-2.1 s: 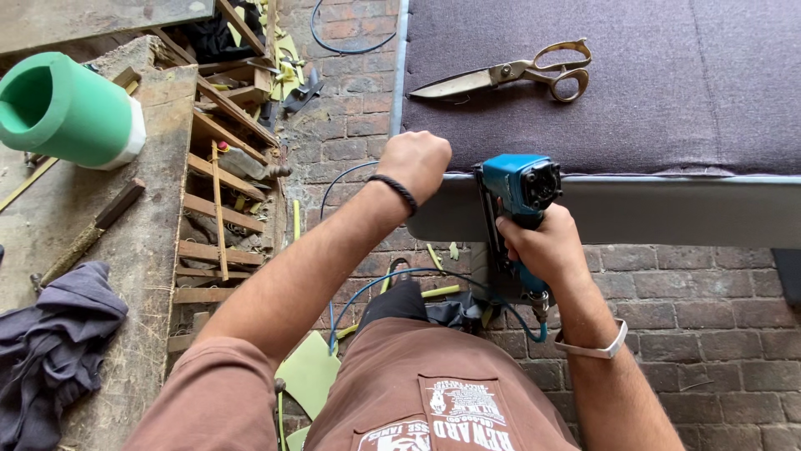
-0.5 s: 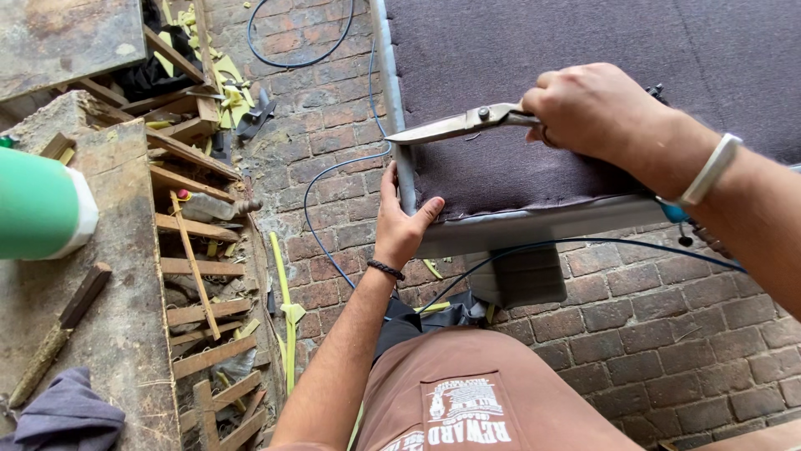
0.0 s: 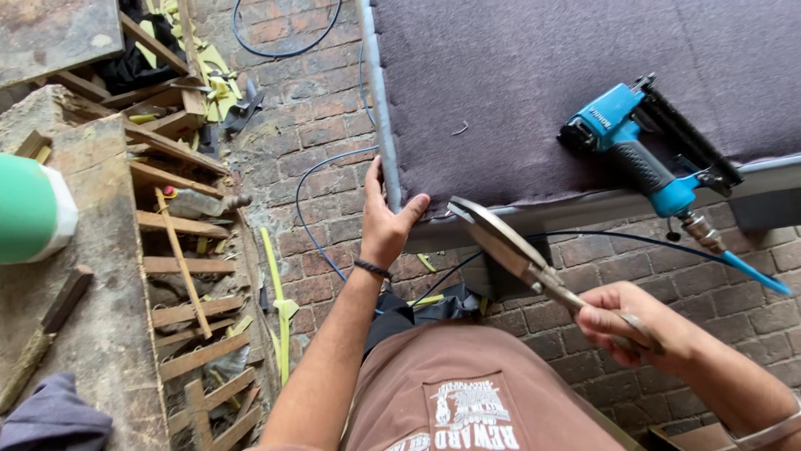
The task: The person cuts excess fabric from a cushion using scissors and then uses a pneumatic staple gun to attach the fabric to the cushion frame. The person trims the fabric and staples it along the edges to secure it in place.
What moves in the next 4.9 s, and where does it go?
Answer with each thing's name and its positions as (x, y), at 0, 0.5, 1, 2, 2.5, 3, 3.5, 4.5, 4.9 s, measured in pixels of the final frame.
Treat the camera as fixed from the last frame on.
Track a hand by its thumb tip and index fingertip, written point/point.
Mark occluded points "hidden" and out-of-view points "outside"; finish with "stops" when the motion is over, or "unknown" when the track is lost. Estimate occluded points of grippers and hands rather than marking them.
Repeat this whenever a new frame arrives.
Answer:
blue pneumatic staple gun: (638, 144) (638, 144) (638, 144) (638, 144) (638, 144) (638, 144) (638, 144) (638, 144) (609, 144)
large brass-handled scissors: (544, 276) (559, 254) (543, 286) (514, 67) (489, 89) stops
left hand: (425, 196)/(381, 156) (428, 196)/(382, 157) (431, 197)/(383, 158) (449, 203)/(444, 204) (420, 240)/(421, 234) (423, 241)/(423, 233) (426, 239)/(427, 233) (433, 229)/(432, 211) (376, 200)/(365, 183)
right hand: (576, 311)/(596, 330) (612, 253)/(642, 294) (578, 326)/(595, 337) (500, 115)/(511, 118) (450, 247)/(442, 238) (450, 243)/(448, 228) (457, 239)/(454, 229) (444, 216)/(443, 218) (559, 182)/(599, 141)

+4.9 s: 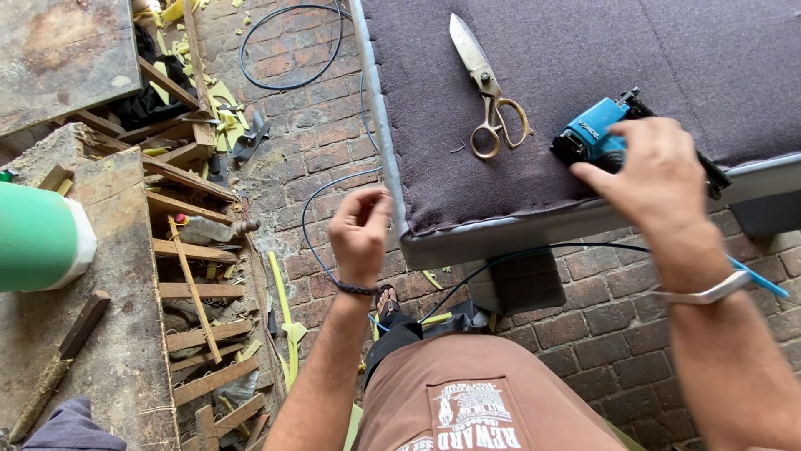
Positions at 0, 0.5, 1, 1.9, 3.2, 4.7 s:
blue pneumatic staple gun: (609, 138) (572, 171) (477, 182) (498, 215) (511, 205) outside
blue air hose: (761, 279) (664, 333) (613, 313) (608, 359) (684, 323) (274, 58)
left hand: (390, 200)/(379, 184) (412, 218)/(390, 184) (387, 227)/(393, 219) (391, 231)/(396, 223) (395, 248)/(401, 239) (302, 61)/(311, 9)
right hand: (564, 176)/(600, 136) (549, 209)/(569, 211) (470, 207)/(495, 213) (490, 247)/(503, 249) (508, 232)/(527, 234) outside

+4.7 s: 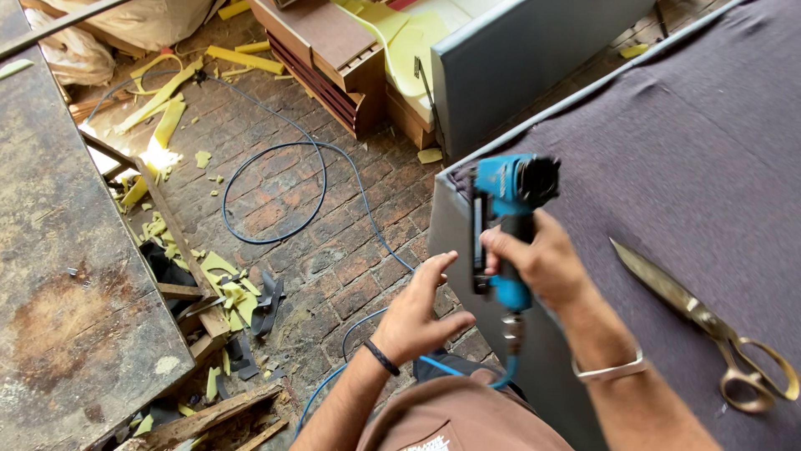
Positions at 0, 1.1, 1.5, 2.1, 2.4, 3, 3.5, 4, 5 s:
blue pneumatic staple gun: (507, 219) (412, 146) (389, 146) (386, 152) (310, 175) outside (86, 438) (70, 356) (70, 356)
large brass-handled scissors: (707, 321) (707, 321) (707, 321) (642, 338) (523, 274) (249, 294) (168, 300) (122, 275) (84, 291)
blue air hose: (501, 380) (320, 253) (299, 249) (355, 294) (307, 330) (150, 334) (149, 328) (108, 273) (108, 273)
left hand: (469, 324)/(450, 259) (391, 237)/(412, 211) (390, 254)/(410, 183) (381, 201)/(394, 189) (330, 205)/(330, 203) (24, 396)/(24, 404) (115, 411)/(119, 411) (178, 353)/(176, 353) (265, 382)/(261, 389)
right hand: (488, 239)/(494, 239) (427, 203)/(432, 211) (392, 187)/(398, 187) (626, 347)/(668, 338) (510, 295)/(526, 302) (272, 311)/(279, 298) (190, 309)/(200, 301) (143, 274)/(138, 267) (249, 238)/(253, 243)

